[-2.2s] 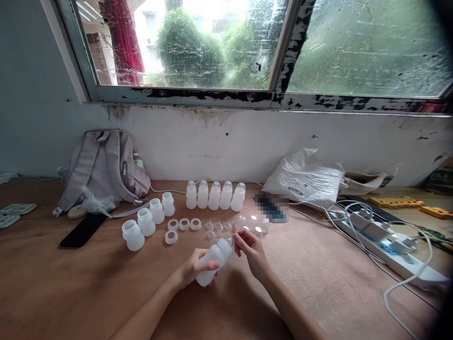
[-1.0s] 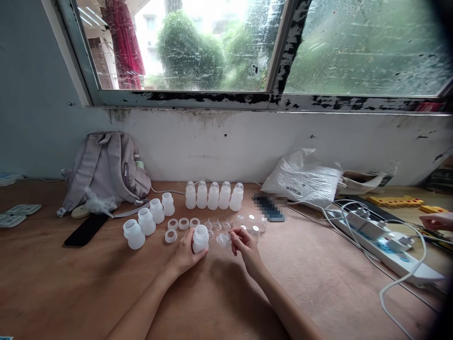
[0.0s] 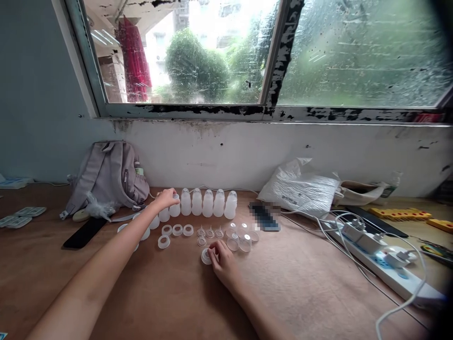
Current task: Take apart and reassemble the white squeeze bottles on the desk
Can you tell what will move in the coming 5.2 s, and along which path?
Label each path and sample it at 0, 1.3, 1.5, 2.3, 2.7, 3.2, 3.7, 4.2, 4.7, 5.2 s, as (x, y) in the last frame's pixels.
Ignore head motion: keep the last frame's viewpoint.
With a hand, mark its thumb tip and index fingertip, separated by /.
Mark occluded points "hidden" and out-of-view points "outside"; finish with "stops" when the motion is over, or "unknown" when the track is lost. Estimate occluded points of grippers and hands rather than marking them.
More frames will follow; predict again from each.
white bottle body: (186, 204) (186, 204) (186, 204) (186, 204) (186, 204) (186, 204) (186, 204) (186, 204) (188, 205) (198, 250)
white screw ring: (207, 256) (205, 257) (204, 257) (185, 244) (178, 241) stops
clear silicone teat: (210, 253) (207, 254) (205, 255) (213, 247) (211, 242) stops
white screw ring: (185, 195) (185, 195) (185, 195) (185, 195) (185, 195) (185, 195) (185, 195) (185, 195) (194, 208) (205, 226)
clear dome cap: (185, 191) (185, 191) (185, 191) (185, 191) (185, 191) (185, 191) (185, 191) (185, 191) (194, 204) (206, 221)
left hand: (180, 201)/(176, 195) (193, 253)/(200, 246) (197, 267)/(208, 251) (188, 248)/(185, 240) (180, 242)/(175, 226) (177, 242)/(175, 226) (179, 242)/(176, 226) (185, 219)/(184, 207) (189, 204)/(190, 197) (199, 251)/(202, 236)
right hand: (211, 249)/(210, 252) (207, 253)/(209, 257) (204, 257)/(209, 261) (212, 249)/(212, 244) (214, 243)/(213, 238) (214, 244)/(213, 239) (217, 243)/(217, 237) (219, 242)/(218, 237) (221, 241)/(219, 236) (218, 244)/(214, 236)

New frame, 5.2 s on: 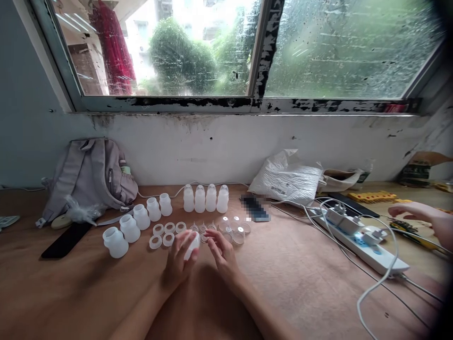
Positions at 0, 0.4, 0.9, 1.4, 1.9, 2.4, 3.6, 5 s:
white bottle body: (191, 247) (203, 252) (203, 276) (194, 255) (197, 257) (198, 259) (200, 282) (195, 280)
white screw ring: (197, 223) (210, 240) (213, 253) (194, 233) (197, 234) (200, 236) (212, 255) (208, 251)
clear silicone teat: hidden hidden (217, 244) (194, 224) (197, 225) (201, 227) (215, 246) (212, 243)
clear dome cap: (198, 219) (211, 237) (252, 223) (252, 235) (250, 235) hidden (251, 237) (251, 237)
left hand: (192, 249)/(194, 234) (211, 261)/(206, 241) (210, 276)/(218, 265) (201, 249)/(203, 240) (205, 251)/(206, 243) (207, 254)/(207, 246) (204, 274)/(215, 277) (197, 271)/(213, 271)
right hand: (211, 240)/(206, 232) (209, 244)/(206, 230) (248, 218)/(253, 215) (247, 228)/(255, 225) (243, 221)/(245, 215) (239, 221)/(240, 215) (208, 251)/(203, 255) (218, 252)/(201, 239)

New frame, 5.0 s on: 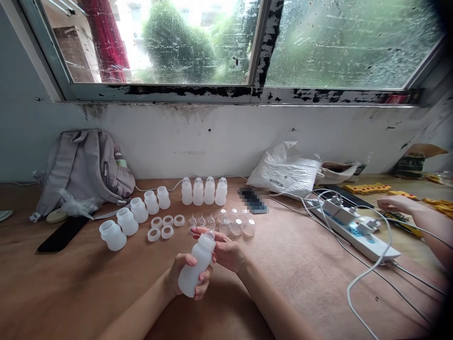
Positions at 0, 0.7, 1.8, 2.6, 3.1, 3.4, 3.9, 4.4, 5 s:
white bottle body: (194, 270) (199, 264) (199, 260) (198, 250) (175, 196) stops
white screw ring: (207, 242) (209, 238) (209, 236) (217, 229) (203, 245) (200, 250) (199, 250) (198, 250) (195, 246)
clear silicone teat: (211, 234) (213, 231) (213, 230) (220, 225) (206, 240) (202, 247) (201, 246) (201, 246) (198, 244)
left hand: (195, 262)/(211, 262) (204, 254)/(216, 253) (202, 242)/(215, 247) (205, 245)/(205, 233) (181, 196)/(178, 186) (181, 191)/(175, 183) (179, 196)/(174, 189) (178, 204)/(179, 195) (201, 254)/(202, 238)
right hand: (217, 243)/(200, 231) (217, 224)/(212, 227) (217, 224)/(214, 229) (222, 220)/(219, 217) (205, 234)/(202, 236) (200, 247)/(197, 245) (200, 250)/(198, 244) (200, 248)/(199, 247) (202, 244)/(200, 248)

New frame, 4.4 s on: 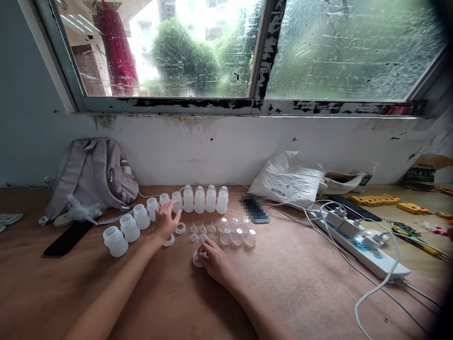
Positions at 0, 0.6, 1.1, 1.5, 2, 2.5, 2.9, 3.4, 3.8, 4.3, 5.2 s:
white bottle body: (188, 201) (188, 201) (188, 201) (188, 201) (188, 201) (188, 201) (188, 201) (188, 201) (183, 217) (205, 258) (200, 271)
white screw ring: (198, 259) (195, 254) (189, 245) (181, 240) stops
clear silicone teat: (200, 255) (198, 252) (210, 242) (212, 238) stops
white screw ring: (188, 191) (188, 191) (188, 191) (188, 191) (188, 191) (188, 191) (188, 191) (189, 199) (189, 208) (217, 250) (214, 257)
clear dome cap: (188, 188) (188, 188) (188, 188) (188, 188) (188, 188) (188, 188) (188, 188) (190, 196) (193, 205) (221, 246) (234, 236)
left hand: (180, 211)/(181, 203) (200, 263)/(201, 247) (192, 250)/(190, 239) (184, 244)/(179, 232) (183, 242)/(178, 230) (183, 243)/(178, 230) (182, 241)/(178, 229) (182, 238)/(179, 229) (185, 238)/(174, 222) (205, 272)/(202, 261) (199, 270)/(206, 275)
right hand: (200, 257)/(199, 256) (202, 253)/(199, 257) (208, 241)/(209, 237) (214, 239)/(211, 234) (215, 237)/(211, 234) (215, 237)/(211, 236) (213, 232)/(211, 223) (187, 191)/(187, 182) (186, 210)/(187, 202) (221, 234)/(224, 248) (235, 223)/(236, 237)

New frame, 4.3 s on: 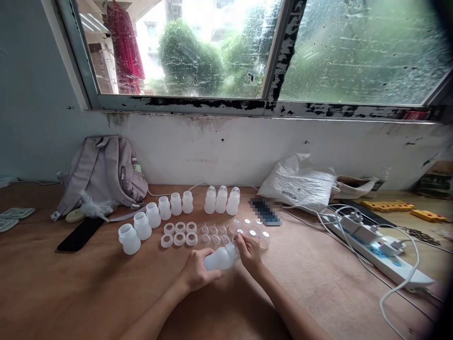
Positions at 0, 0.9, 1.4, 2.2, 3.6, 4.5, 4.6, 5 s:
white bottle body: (219, 260) (214, 272) (201, 248) (219, 264) (193, 230) (199, 205) stops
white screw ring: (232, 251) (230, 258) (211, 229) (235, 250) (217, 259) (208, 264) (209, 264) (194, 241)
clear silicone teat: hidden (237, 253) (214, 222) (239, 248) (220, 254) (208, 262) (209, 262) (196, 239)
clear dome cap: (237, 247) (248, 238) (242, 251) hidden hidden (242, 253) stops
left hand: (222, 274)/(218, 262) (217, 272)/(223, 277) (203, 243)/(212, 247) (223, 272)/(221, 254) (191, 231)/(198, 230) (213, 277)/(211, 251) (215, 281)/(213, 253) (199, 246)/(197, 234)
right hand: (237, 235)/(239, 250) (251, 225)/(250, 239) (236, 245)/(246, 245) (224, 241)/(230, 251) (221, 249)/(218, 252) (202, 199)/(199, 200) (201, 199)/(199, 200) (197, 202)/(196, 200)

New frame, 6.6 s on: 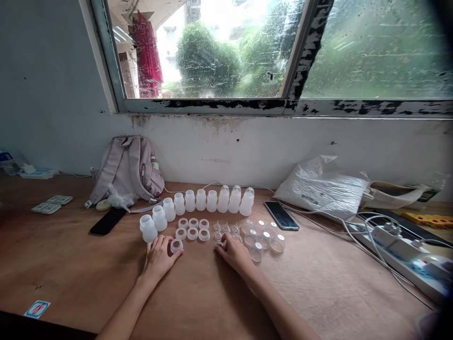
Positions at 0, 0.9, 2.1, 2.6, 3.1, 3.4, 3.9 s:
white bottle with teat: (223, 199) (223, 199) (225, 201) (230, 244) (238, 263) (236, 269) (229, 259)
clear dome cap: (225, 188) (225, 188) hidden (246, 239) (258, 251) (264, 251) (285, 236)
left hand: (181, 249)/(174, 242) (194, 238)/(190, 229) (213, 234)/(217, 232) (230, 255)/(226, 233) (243, 276)/(241, 264) (232, 264)/(244, 285) (227, 252)/(240, 261)
right hand: (219, 246)/(222, 243) (219, 239)/(223, 240) (226, 199)/(227, 192) (245, 235)/(245, 226) (258, 240)/(259, 254) (273, 236)/(267, 244) (275, 228)/(281, 232)

